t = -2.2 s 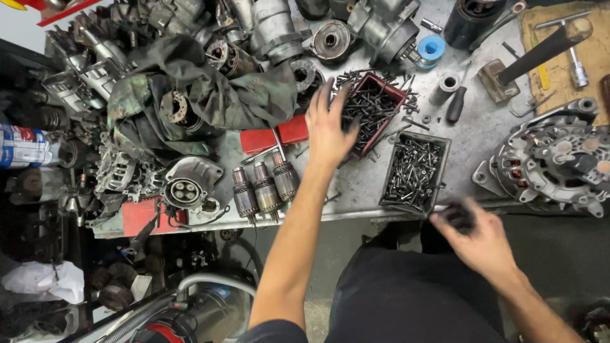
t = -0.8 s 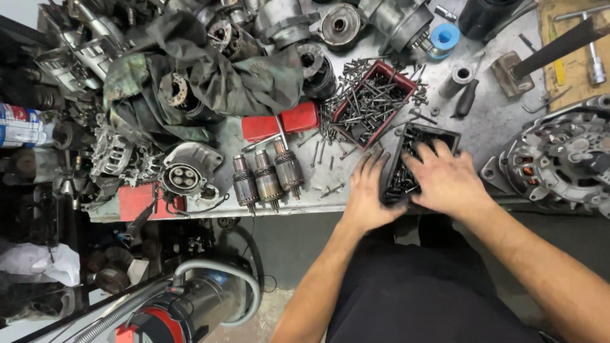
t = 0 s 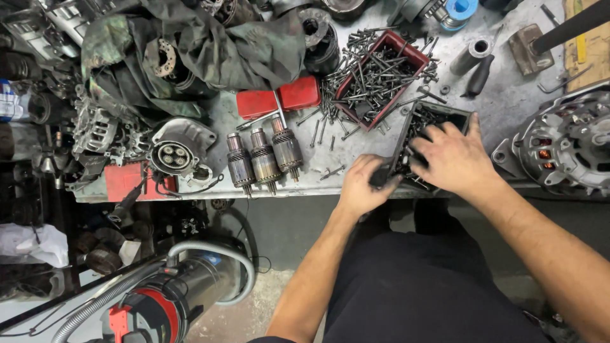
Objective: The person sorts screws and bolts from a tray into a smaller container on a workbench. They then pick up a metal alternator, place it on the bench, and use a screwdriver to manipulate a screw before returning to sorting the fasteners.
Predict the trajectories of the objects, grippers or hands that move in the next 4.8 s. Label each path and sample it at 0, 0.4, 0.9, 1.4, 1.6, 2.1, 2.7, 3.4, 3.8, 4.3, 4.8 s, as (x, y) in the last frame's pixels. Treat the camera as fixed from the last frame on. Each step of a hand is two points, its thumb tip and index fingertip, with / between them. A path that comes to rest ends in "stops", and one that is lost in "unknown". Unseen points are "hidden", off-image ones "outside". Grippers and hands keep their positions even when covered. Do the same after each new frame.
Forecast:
handful of long bolts: hidden hidden hidden hidden hidden hidden (427, 137) (428, 78) (363, 52) hidden hidden
left hand: (400, 180)/(390, 163) (395, 180)/(393, 167) (390, 182)/(391, 165) (392, 179)/(391, 166) (393, 177)/(390, 165) (390, 178)/(390, 162) stops
right hand: (413, 167)/(420, 146) (416, 168)/(418, 132) (418, 178)/(422, 135) (411, 173)/(419, 144) (409, 177)/(416, 143) (414, 172)/(422, 142) (421, 157)/(436, 133) (425, 90)/(449, 68) (365, 62)/(378, 35) (410, 85)/(414, 58) (432, 152)/(432, 140)

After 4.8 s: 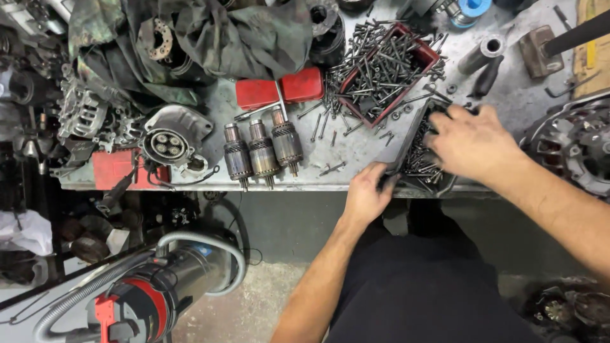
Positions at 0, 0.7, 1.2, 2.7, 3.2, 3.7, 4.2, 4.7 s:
black plastic fastener bin: (436, 147) (438, 147) (442, 145) (447, 149) (459, 155) (457, 154) (463, 153) (464, 157)
left hand: (395, 180)/(391, 169) (395, 181)/(392, 170) (398, 180)/(397, 165) (417, 198)/(423, 182) (443, 182)/(445, 111) (442, 186)/(452, 105) (436, 188)/(449, 111) (433, 188)/(449, 114)
right hand: (441, 156)/(442, 144) (448, 162)/(455, 163) (430, 171)/(442, 145) (479, 200)/(484, 186) (493, 193)/(503, 185) (480, 179)/(485, 177) (459, 187)/(464, 184) (451, 200)/(456, 192)

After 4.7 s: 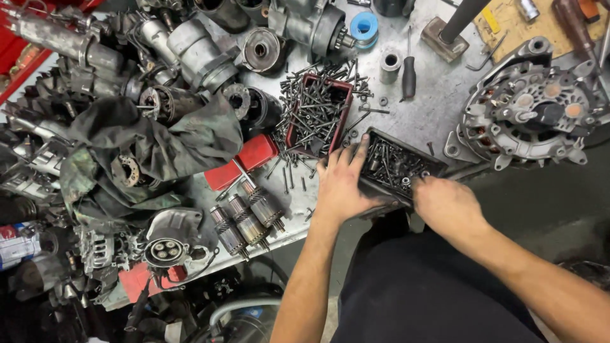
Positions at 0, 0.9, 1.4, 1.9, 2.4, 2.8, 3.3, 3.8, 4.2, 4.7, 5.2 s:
black plastic fastener bin: (400, 167) (399, 164) (395, 165) (394, 162) (395, 163) (393, 164) (394, 163) (390, 167) (389, 179) (389, 179) (372, 195)
left hand: (388, 204)/(369, 136) (402, 207)/(375, 132) (380, 180)/(380, 138) (384, 177)/(381, 157) (389, 177)/(382, 160) (383, 179)/(370, 151) (386, 178)/(370, 149) (382, 172)/(362, 143) (374, 182)/(359, 166) (390, 211)/(375, 205) (357, 205)/(349, 194)
right hand: (421, 200)/(424, 190) (423, 189)/(426, 183) (410, 176)/(413, 167) (410, 172)/(414, 168) (410, 169)/(411, 165) (413, 163)/(411, 160) (407, 161)/(408, 158) (407, 169)/(413, 166) (445, 196)/(450, 172) (454, 179)/(454, 169) (403, 178)/(398, 164)

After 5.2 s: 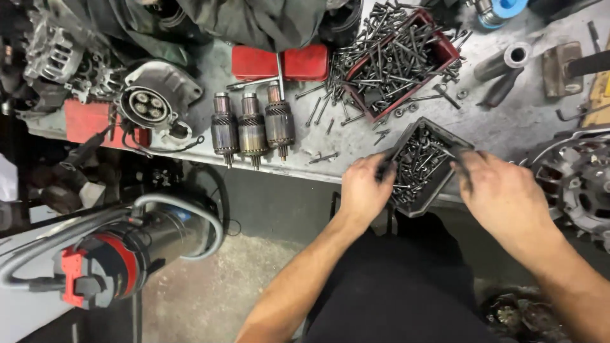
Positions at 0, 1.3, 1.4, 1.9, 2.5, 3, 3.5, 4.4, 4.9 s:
left hand: (391, 168)/(388, 154) (394, 167)/(393, 150) (393, 168)/(394, 149) (393, 167)/(396, 147) (393, 167)/(392, 153) (396, 168)/(396, 151) stops
right hand: (463, 167)/(465, 152) (441, 158)/(446, 154) (449, 168)/(453, 165) (452, 159)/(459, 160) (450, 162)/(458, 158) (438, 168)/(440, 165) (457, 159)/(467, 160) (471, 171)/(479, 171) (446, 175)/(451, 178)

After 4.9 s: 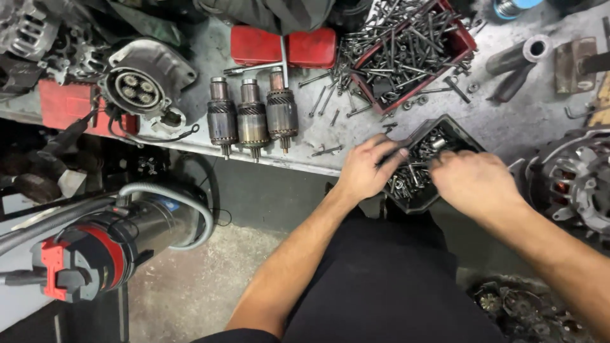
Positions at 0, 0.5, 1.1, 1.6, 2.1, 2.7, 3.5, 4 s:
black plastic fastener bin: (434, 164) (431, 162) (431, 160) (429, 168) (423, 167) (422, 163) stops
left hand: (403, 156)/(403, 147) (403, 155)/(402, 148) (404, 154)/(403, 146) (400, 150)/(401, 150) (362, 143)/(385, 151) (362, 157)/(363, 165) (375, 164)/(369, 164) (370, 159)/(365, 165)
right hand: (447, 171)/(452, 173) (445, 173)/(449, 172) (446, 165)/(454, 162) (439, 172)/(439, 163) (434, 175)/(442, 169) (417, 177)/(419, 174) (427, 173)/(436, 167) (439, 143)/(450, 141)

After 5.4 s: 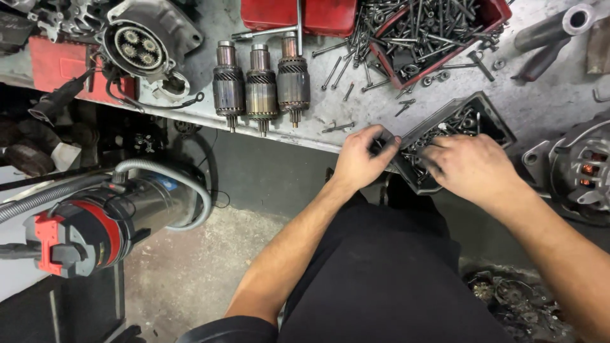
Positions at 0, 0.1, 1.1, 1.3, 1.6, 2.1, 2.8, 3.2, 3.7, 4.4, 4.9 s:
black plastic fastener bin: (453, 142) (451, 142) (453, 144) (452, 143) (451, 141) (450, 139) (452, 138) (473, 140) stops
small metal nut: hidden hidden hidden hidden hidden hidden hidden (456, 161) (511, 192) (578, 241) (603, 261)
left hand: (395, 144)/(387, 144) (395, 144)/(388, 142) (398, 143)/(390, 143) (398, 143)/(389, 142) (397, 141)/(390, 143) (395, 138)/(391, 143) (393, 140)/(389, 134) (445, 167)/(447, 155) (517, 198)/(529, 185) (568, 242)/(563, 238) (606, 216)/outside
right hand: (436, 162)/(434, 156) (446, 163)/(449, 162) (439, 158)/(443, 144) (444, 163)/(436, 151) (424, 164)/(430, 156) (415, 160)/(425, 160) (426, 159)/(430, 143) (466, 168)/(461, 164) (509, 200)/(504, 190) (577, 253)/(598, 246) (597, 272)/outside

